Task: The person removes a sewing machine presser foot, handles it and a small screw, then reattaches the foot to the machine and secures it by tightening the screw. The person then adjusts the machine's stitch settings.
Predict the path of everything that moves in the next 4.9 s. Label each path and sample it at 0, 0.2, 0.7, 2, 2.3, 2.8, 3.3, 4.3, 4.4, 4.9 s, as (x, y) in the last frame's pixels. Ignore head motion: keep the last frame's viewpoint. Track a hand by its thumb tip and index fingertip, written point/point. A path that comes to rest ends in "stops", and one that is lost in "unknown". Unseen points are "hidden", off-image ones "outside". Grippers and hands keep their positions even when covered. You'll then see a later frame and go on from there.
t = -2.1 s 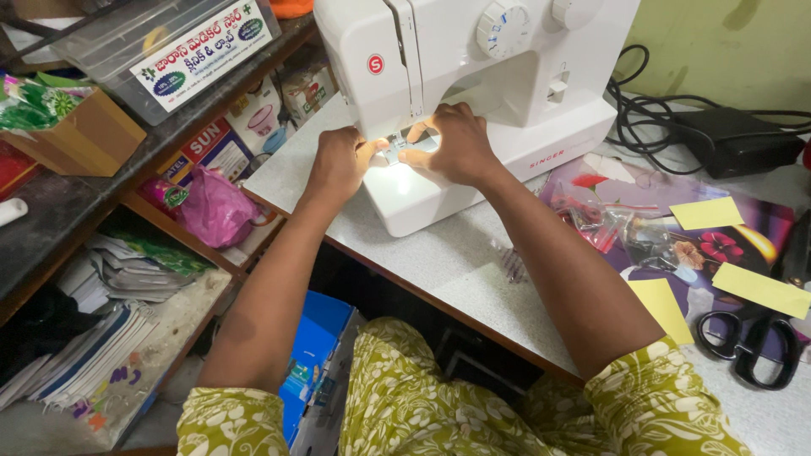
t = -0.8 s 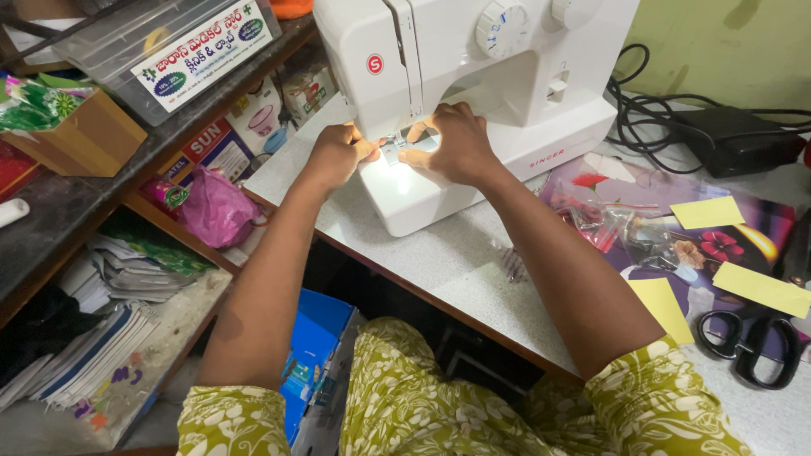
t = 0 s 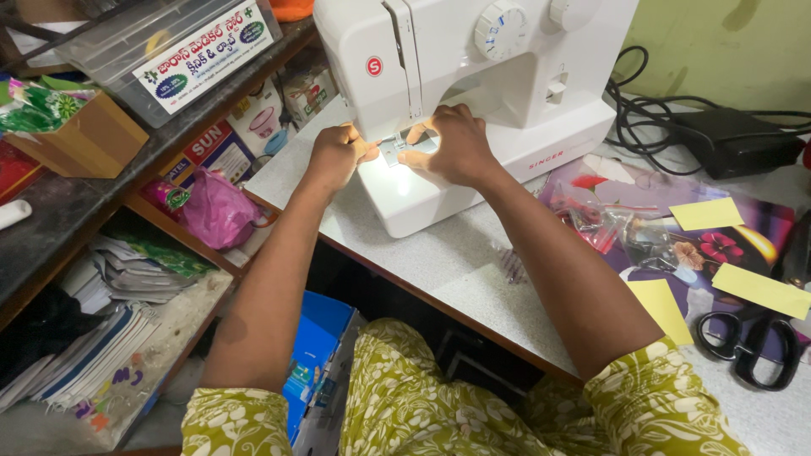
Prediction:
left hand: (365, 143)/(365, 154) (368, 145)/(362, 154) (371, 147)/(374, 150) (360, 139)/(364, 154) (371, 146)/(360, 138) (374, 152)/(368, 150) (372, 150)/(367, 146) (366, 143)/(366, 142) (369, 145)/(367, 145) (358, 161)/(352, 165)

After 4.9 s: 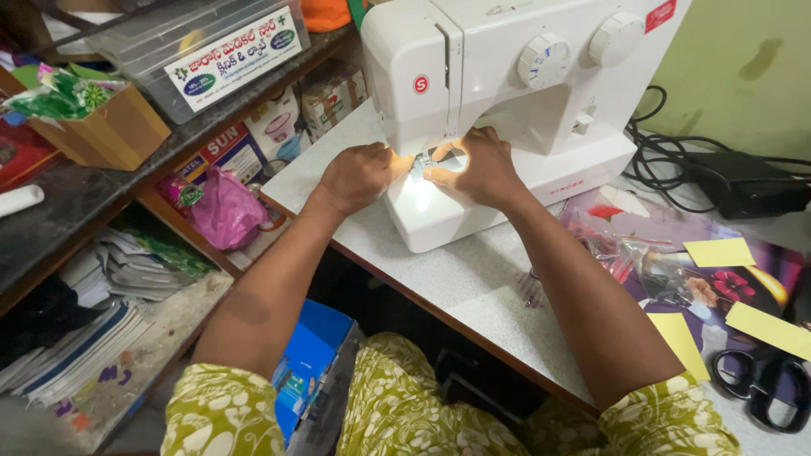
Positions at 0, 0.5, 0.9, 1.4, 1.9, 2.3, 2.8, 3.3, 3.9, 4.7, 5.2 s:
left hand: (386, 170)/(380, 174) (394, 180)/(400, 168) (396, 169)/(398, 162) (405, 159)/(396, 147) (410, 158)/(402, 153) (407, 155)/(399, 148) (410, 159)/(400, 156) (410, 155)/(400, 147) (412, 157)/(404, 148) (393, 160)/(402, 149) (398, 156)/(400, 156)

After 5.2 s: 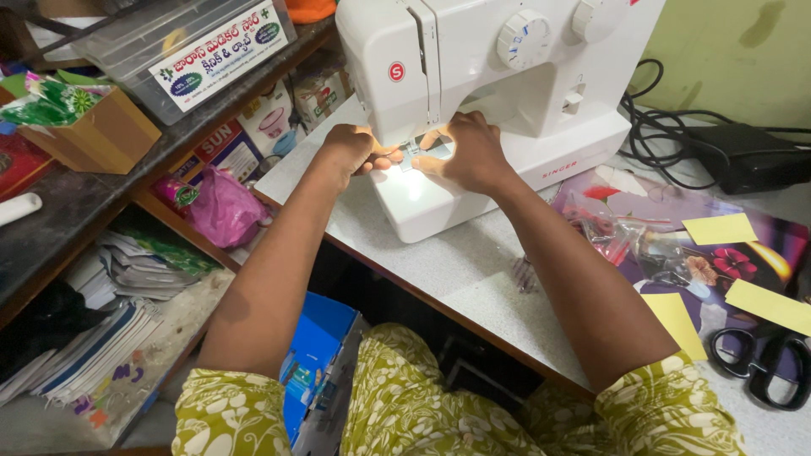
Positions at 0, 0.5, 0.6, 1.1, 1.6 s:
left hand: (385, 147)/(387, 148) (382, 143)/(392, 143) (380, 139)/(387, 141) (402, 151)/(392, 136) (397, 152)/(387, 141)

